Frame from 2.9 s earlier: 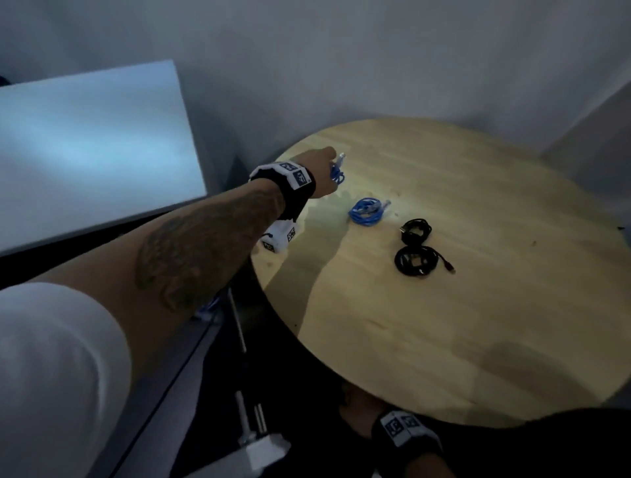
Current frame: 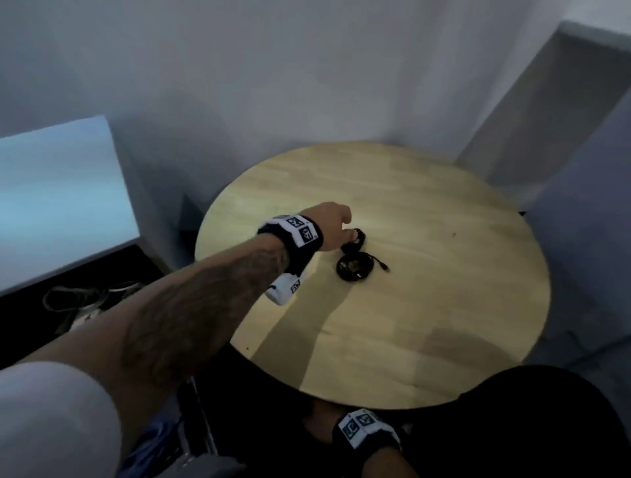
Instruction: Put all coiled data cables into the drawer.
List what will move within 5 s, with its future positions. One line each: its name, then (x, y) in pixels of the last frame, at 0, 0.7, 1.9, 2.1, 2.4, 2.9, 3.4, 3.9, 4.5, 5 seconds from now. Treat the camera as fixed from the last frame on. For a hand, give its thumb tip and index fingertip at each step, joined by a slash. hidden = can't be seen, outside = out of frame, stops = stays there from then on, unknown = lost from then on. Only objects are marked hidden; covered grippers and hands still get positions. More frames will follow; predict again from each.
small coiled black cable: (353, 239) (229, 219) hidden hidden hidden hidden hidden hidden hidden hidden
coiled black cable with protruding plug: (355, 266) (355, 266) (370, 262) (334, 238) (138, 260) (90, 395) hidden hidden hidden hidden
white cabinet drawer: (108, 394) (108, 394) (108, 394) (108, 394) (108, 394) (108, 394) outside outside outside outside
left hand: (354, 231)/(344, 219) (241, 228)/(238, 206) (369, 271)/(360, 262) (345, 252)/(334, 237) (162, 284)/(155, 254) (93, 430)/(104, 378) (147, 453)/(195, 348) (111, 268)/(83, 218) (107, 250)/(94, 248) outside

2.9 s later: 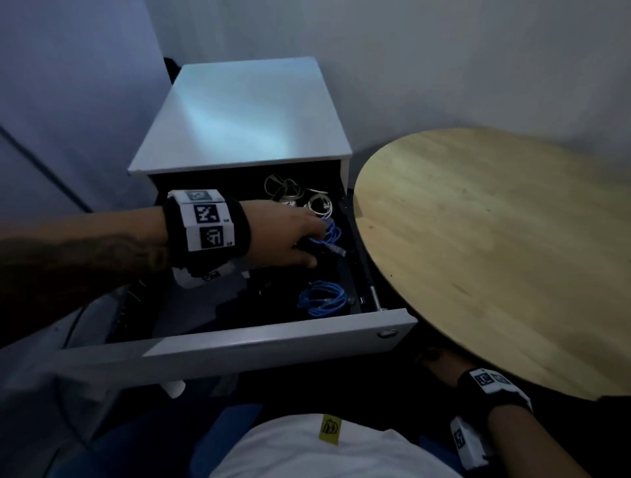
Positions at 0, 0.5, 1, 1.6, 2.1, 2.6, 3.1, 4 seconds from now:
white cabinet drawer: (237, 301) (236, 286) (259, 191) (248, 191) stops
left hand: (313, 269)/(317, 242) (358, 294)/(389, 246) (329, 170)/(317, 128) (326, 157)/(315, 153) (236, 166)/(217, 142) (307, 160)/(303, 144) (314, 163)/(308, 140) (316, 166)/(306, 144)
right hand: (417, 358)/(416, 358) (419, 358)/(417, 364) (412, 361)/(412, 366) (406, 357)/(407, 358) (395, 345)/(395, 345) (362, 201)/(362, 202) (342, 151)/(347, 170) (379, 237)/(382, 247)

